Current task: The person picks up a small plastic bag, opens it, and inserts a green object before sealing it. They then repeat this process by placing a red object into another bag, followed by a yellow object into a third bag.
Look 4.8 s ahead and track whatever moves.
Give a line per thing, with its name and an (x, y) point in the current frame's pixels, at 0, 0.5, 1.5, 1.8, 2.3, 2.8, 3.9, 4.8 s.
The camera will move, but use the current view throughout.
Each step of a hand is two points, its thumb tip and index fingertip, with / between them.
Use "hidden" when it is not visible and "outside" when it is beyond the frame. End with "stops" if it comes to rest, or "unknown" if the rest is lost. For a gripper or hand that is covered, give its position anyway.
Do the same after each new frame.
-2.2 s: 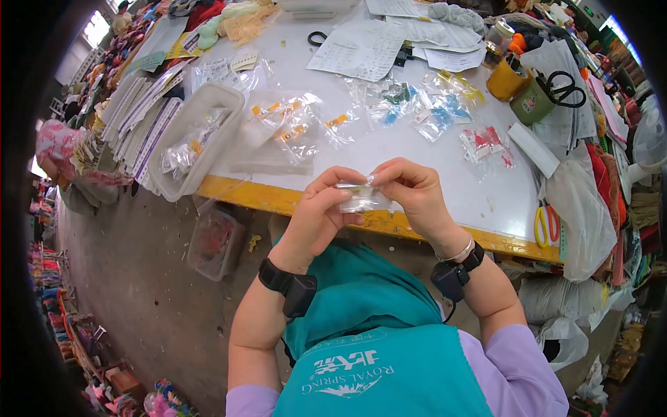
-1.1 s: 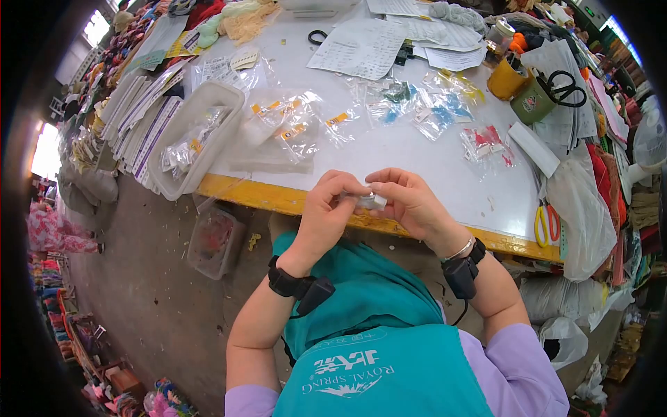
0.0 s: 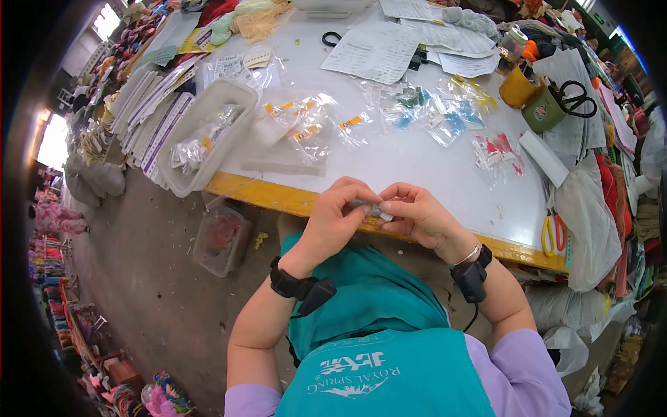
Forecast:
folded bundle of clear packets with teal contents: (370, 210) (384, 189) (409, 167) (419, 167) (419, 165) (410, 171) (417, 165) (408, 180)
clear zip bag with orange piece: (352, 126) (360, 122) (397, 140) (403, 147) (405, 171) (407, 186) (396, 174) (405, 184)
left hand: (367, 207)/(377, 202) (341, 145)/(352, 134) (389, 142)/(393, 146) (395, 159)/(397, 159) (401, 175)/(406, 176) (390, 170)/(394, 160) (375, 169)/(374, 165) (398, 170)/(400, 165)
right hand: (385, 203)/(381, 201) (396, 188)/(394, 185) (423, 173)/(421, 169) (433, 173)/(430, 171) (433, 171)/(430, 169) (424, 173)/(421, 172) (429, 172)/(428, 170) (412, 189)/(414, 174)

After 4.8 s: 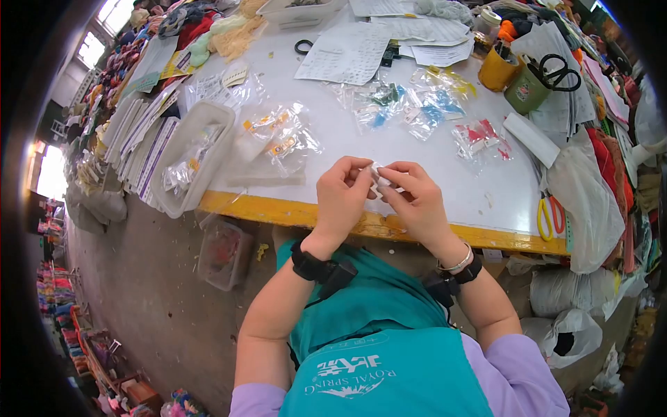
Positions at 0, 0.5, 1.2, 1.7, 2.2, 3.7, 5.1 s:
folded bundle of clear packets with teal contents: (379, 179) (386, 190) (379, 190) (374, 195) (375, 201) (376, 214) (364, 233)
clear zip bag with orange piece: (374, 185) (382, 195) (376, 194) (372, 193) (370, 198) (370, 208) (363, 227)
left hand: (369, 170)/(372, 165) (381, 182)/(387, 178) (383, 190)/(381, 179) (360, 180)/(362, 178) (371, 195)/(367, 181) (373, 210)/(366, 203) (360, 222)/(356, 211)
right hand: (385, 188)/(384, 172) (388, 189)/(383, 177) (397, 177)/(392, 180) (393, 187)/(386, 171) (377, 200)/(375, 186) (381, 208)/(374, 198) (378, 217)/(374, 207)

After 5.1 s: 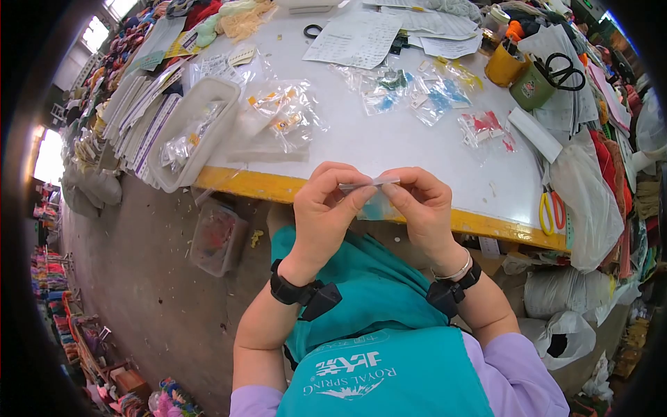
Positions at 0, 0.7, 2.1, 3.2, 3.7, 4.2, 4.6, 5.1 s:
folded bundle of clear packets with teal contents: (373, 205) (374, 206) (368, 202) (351, 194) (361, 193) (333, 194) (183, 139) hidden
clear zip bag with orange piece: (372, 199) (373, 200) (368, 196) (357, 186) (363, 186) (336, 187) (184, 132) hidden
left hand: (370, 193)/(366, 182) (371, 191)/(370, 183) (366, 180)/(364, 175) (339, 166)/(342, 166) (362, 182)/(360, 172) (321, 167)/(333, 171) (158, 126)/(168, 120) (317, 165)/(324, 164)
right hand: (388, 188)/(385, 178) (390, 191)/(386, 180) (385, 181)/(382, 171) (378, 169)/(372, 162) (376, 179)/(375, 169) (366, 166)/(356, 166) (344, 157)/(334, 155) (490, 148)/(493, 144)

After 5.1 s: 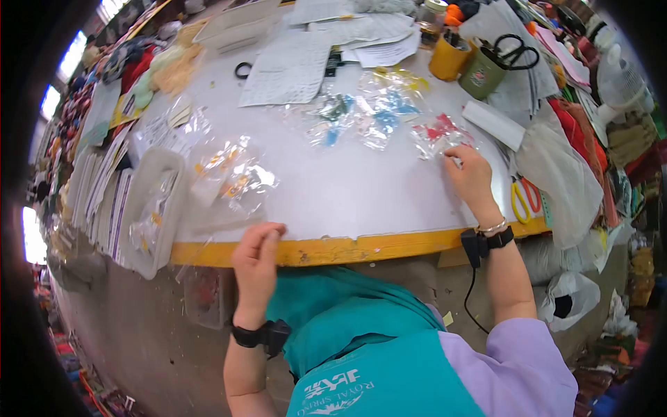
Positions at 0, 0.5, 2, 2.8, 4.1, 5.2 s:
small clear packet with red pieces: (448, 144) (460, 139) (329, 202) (311, 195) (328, 189) (333, 194)
small clear packet with green pieces: hidden (342, 107) (317, 107) (319, 197) (332, 196) (332, 199)
small clear packet with blue pieces: (381, 125) (381, 125) (381, 125) (381, 125) (337, 193) (343, 200)
small clear packet with yellow pieces: (398, 81) (398, 81) (398, 81) (398, 81) (398, 81) (352, 114)
left hand: (274, 236)/(281, 232) (338, 219)/(344, 213) (319, 196)/(327, 188) (302, 186)/(315, 179) (312, 186)/(322, 176) (316, 183)/(329, 180)
right hand: (447, 160)/(450, 154) (473, 151)/(476, 148) (326, 108)/(327, 103) (337, 190)/(336, 185) (359, 172)/(349, 163) (385, 110)/(384, 109)

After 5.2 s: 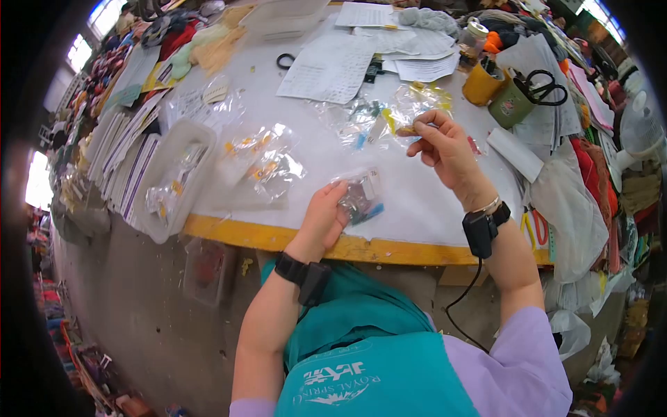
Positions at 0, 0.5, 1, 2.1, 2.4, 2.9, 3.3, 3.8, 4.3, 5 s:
small clear packet with blue pieces: (363, 202) (342, 192) (350, 208) hidden hidden hidden hidden hidden hidden hidden
small clear packet with yellow pieces: (388, 123) (354, 184) (347, 196) (340, 189) (342, 212) (344, 192) (345, 201) (345, 214) (348, 206) (348, 203)
left hand: (343, 181)/(355, 180) (324, 181)/(343, 176) (329, 185)/(340, 178) (314, 175)/(328, 172) (331, 192)/(347, 197) (333, 195)/(326, 170) (335, 202)/(336, 183) (346, 207)/(351, 188) (336, 206)/(339, 188) (330, 209)/(337, 202)
right hand: (420, 125)/(418, 124) (375, 195)/(365, 194) (383, 189)/(375, 187) (353, 209)/(352, 206) (356, 207)/(355, 200) (348, 191)/(345, 189) (349, 197)/(350, 193) (349, 191)/(345, 172) (352, 200)/(349, 193) (356, 200)/(345, 194)

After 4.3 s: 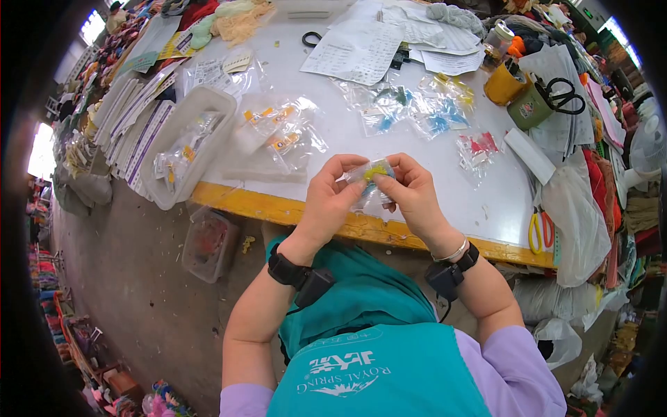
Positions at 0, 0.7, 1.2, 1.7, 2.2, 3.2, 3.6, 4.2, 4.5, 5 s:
small clear packet with yellow pieces: (371, 183) (372, 180) (355, 185) (353, 181) (354, 182) (348, 172) (368, 176) (385, 166) (386, 163) (392, 167)
second clear zip bag: hidden hidden hidden (257, 121) (259, 117) (319, 140) (366, 154) (375, 156) (380, 157) (384, 161)
left hand: (362, 181)/(366, 163) (355, 183)/(362, 177) (347, 181)/(345, 178) (286, 159)/(290, 137) (251, 126)/(256, 120) (316, 141)/(314, 136) (350, 146)/(356, 131) (360, 164)/(361, 155) (383, 172)/(380, 167) (384, 176)/(384, 174)
right hand: (379, 176)/(376, 170) (383, 176)/(372, 170) (362, 184)/(363, 180) (368, 179)/(362, 176) (367, 180)/(362, 175) (367, 171)/(360, 163) (387, 176)/(381, 171) (393, 170)/(390, 163) (394, 169)/(394, 160) (401, 173)/(401, 161)

